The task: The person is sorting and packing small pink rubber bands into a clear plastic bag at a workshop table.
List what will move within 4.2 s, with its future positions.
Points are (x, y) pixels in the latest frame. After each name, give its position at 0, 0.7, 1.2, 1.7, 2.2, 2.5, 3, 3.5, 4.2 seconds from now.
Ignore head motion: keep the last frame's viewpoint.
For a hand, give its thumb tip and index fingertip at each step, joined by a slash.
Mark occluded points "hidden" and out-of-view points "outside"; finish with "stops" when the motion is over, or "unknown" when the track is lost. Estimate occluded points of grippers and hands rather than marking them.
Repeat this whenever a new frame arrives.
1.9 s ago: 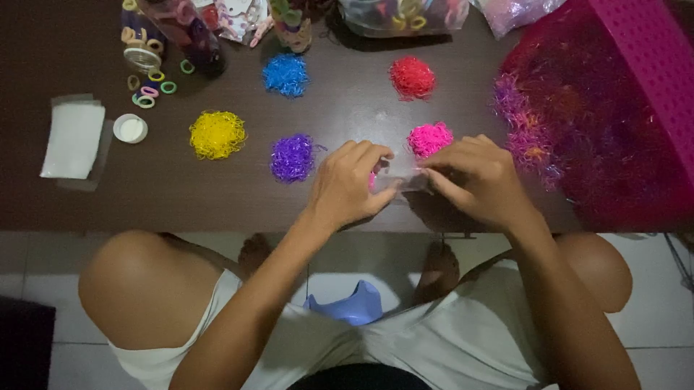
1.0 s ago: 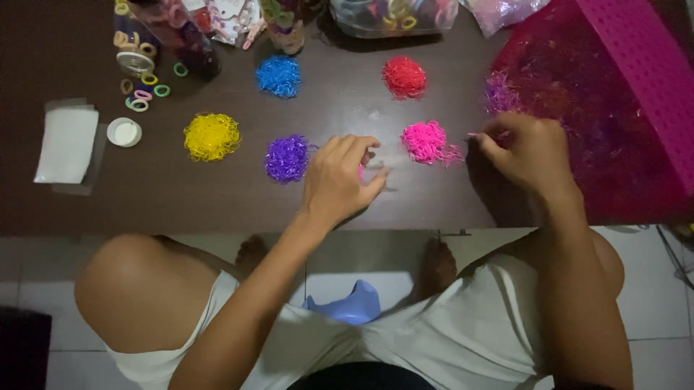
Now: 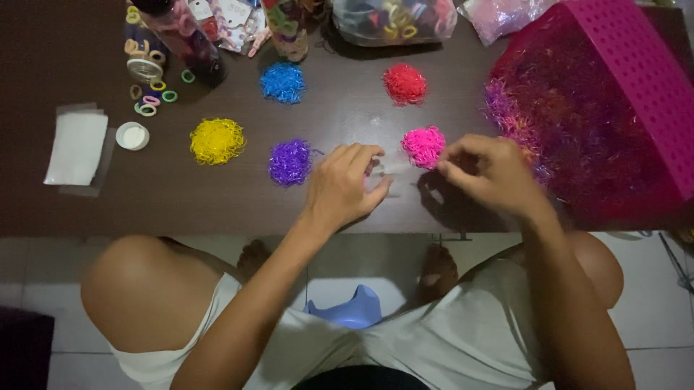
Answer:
small clear plastic bag of pink rubber bands: (381, 173) (376, 182) (373, 181) (379, 180) (376, 182) (374, 184) (364, 172) stops
left hand: (391, 179)/(383, 157) (390, 194)/(390, 163) (394, 211)/(387, 135) (386, 204)/(391, 158) (377, 205)/(391, 161) (373, 204)/(392, 165) (380, 191)/(386, 152) stops
right hand: (439, 172)/(440, 164) (395, 203)/(395, 178) (402, 191)/(376, 176) (418, 190)/(383, 170) (403, 204)/(383, 184) (397, 200)/(379, 195) (486, 128)/(474, 117) (479, 160)/(460, 149) (473, 154)/(474, 150)

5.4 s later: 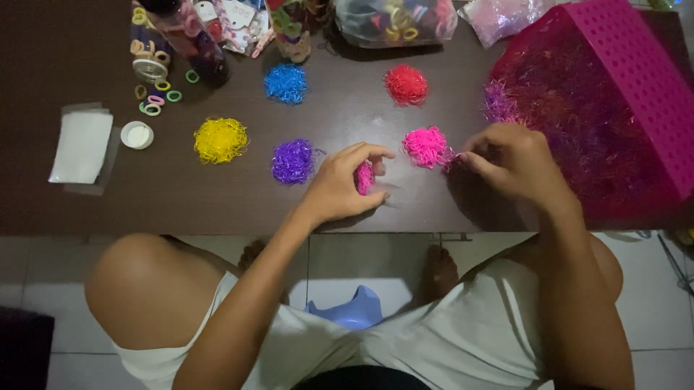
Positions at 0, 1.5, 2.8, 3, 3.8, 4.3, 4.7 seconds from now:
right hand: (466, 158)/(468, 155) (399, 193)/(378, 198) (480, 164)/(473, 145) (463, 172)/(464, 165) (470, 163)/(472, 158) (473, 163)/(469, 160) (479, 155)/(469, 148)

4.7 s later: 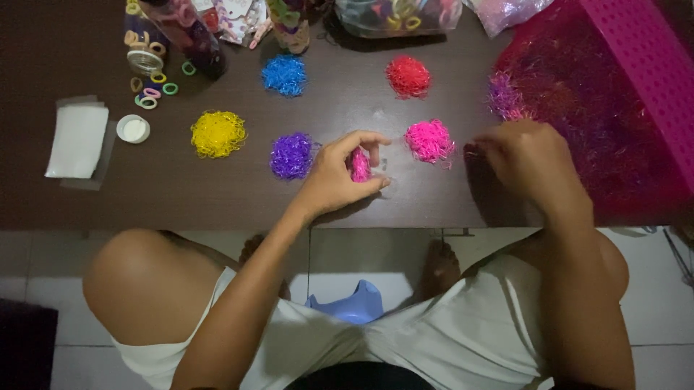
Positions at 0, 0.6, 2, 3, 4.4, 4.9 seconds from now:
small clear plastic bag of pink rubber bands: (365, 164) (368, 166) (387, 185) (387, 187) (388, 190) (372, 171)
left hand: (387, 182)/(389, 145) (388, 186)/(391, 146) (402, 214)/(408, 155) (403, 214)/(412, 158) (400, 212)/(415, 167) (391, 188)/(391, 145)
right hand: (483, 149)/(473, 142) (471, 159)/(469, 157) (436, 184)/(428, 173) (412, 202)/(398, 187) (432, 203)/(393, 191) (499, 138)/(490, 124)

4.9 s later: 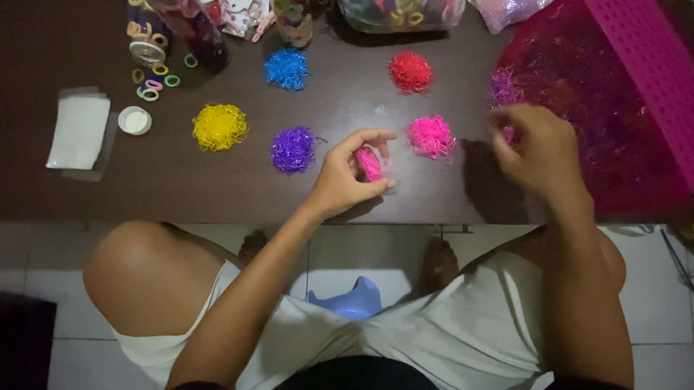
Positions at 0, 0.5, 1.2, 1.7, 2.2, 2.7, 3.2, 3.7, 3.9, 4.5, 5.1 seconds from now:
small clear plastic bag of pink rubber bands: (373, 165) (374, 165) (375, 165) (378, 168) (383, 172) (383, 174) (378, 170) (381, 174) (381, 175) (394, 163) (389, 159)
pinch of pink rubber bands: hidden hidden (446, 160) (451, 154) (442, 158) (420, 159) hidden hidden hidden hidden hidden
left hand: (391, 181)/(392, 138) (394, 188)/(392, 139) (394, 189)/(394, 142) (394, 192)/(397, 144) (399, 196)/(405, 148) (397, 195)/(404, 150) (395, 191)/(400, 146) (398, 193)/(406, 147) (399, 195)/(406, 146) (386, 150)/(396, 145) (383, 151)/(395, 148)
right hand: (499, 134)/(491, 120) (449, 179)/(456, 160) (455, 171)/(450, 164) (460, 160)/(459, 151) (446, 158)/(451, 153) (424, 160)/(427, 152) (437, 151)/(424, 151) (412, 178)/(399, 176) (417, 170)/(408, 207) (436, 167)/(403, 172) (430, 172)/(401, 158)

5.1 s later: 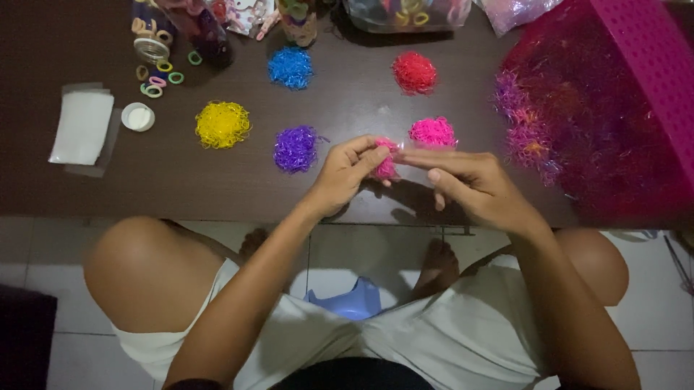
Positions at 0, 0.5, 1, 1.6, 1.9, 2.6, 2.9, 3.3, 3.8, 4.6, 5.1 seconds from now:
small clear plastic bag of pink rubber bands: (391, 159) (392, 162) (392, 160) (393, 167) (387, 163) (388, 163) (391, 161) (395, 162) (394, 162) (392, 160) (390, 181)
left hand: (385, 151)/(397, 148) (390, 151)/(401, 148) (388, 150)/(398, 148) (396, 157)/(404, 151) (385, 149)/(395, 151) (391, 153)/(397, 158) (381, 149)/(389, 147) (383, 149)/(393, 152) (396, 163)/(396, 155) (405, 183)/(398, 129) (400, 198)/(412, 156)
right hand: (433, 173)/(404, 158) (420, 189)/(397, 164) (416, 195)/(396, 162) (403, 207)/(394, 181) (404, 198)/(398, 169) (390, 202)/(388, 182) (420, 186)/(398, 169) (414, 193)/(399, 168) (411, 192)/(389, 172) (415, 198)/(396, 184) (409, 202)/(392, 185)

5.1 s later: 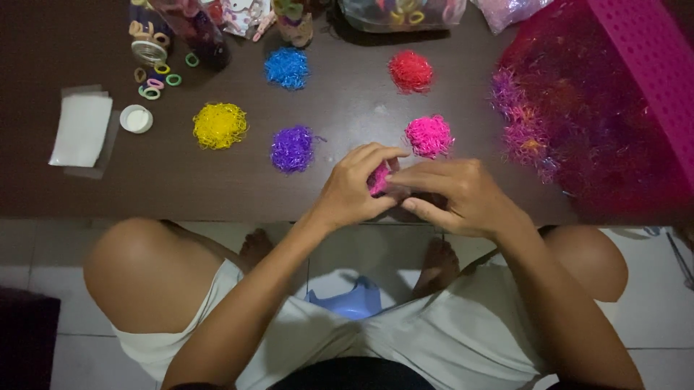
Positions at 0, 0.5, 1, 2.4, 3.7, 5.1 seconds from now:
small clear plastic bag of pink rubber bands: (386, 180) (387, 179) (388, 174) (384, 178) (378, 169) (378, 169)
left hand: (397, 197)/(408, 154) (403, 195)/(407, 158) (403, 193)/(401, 149) (397, 194)/(405, 150) (396, 187)/(392, 144) (399, 187)/(395, 149)
right hand: (405, 200)/(388, 183) (419, 195)/(398, 191) (440, 184)/(414, 186) (421, 187)/(403, 186) (452, 164)/(457, 134) (465, 166)/(467, 140)

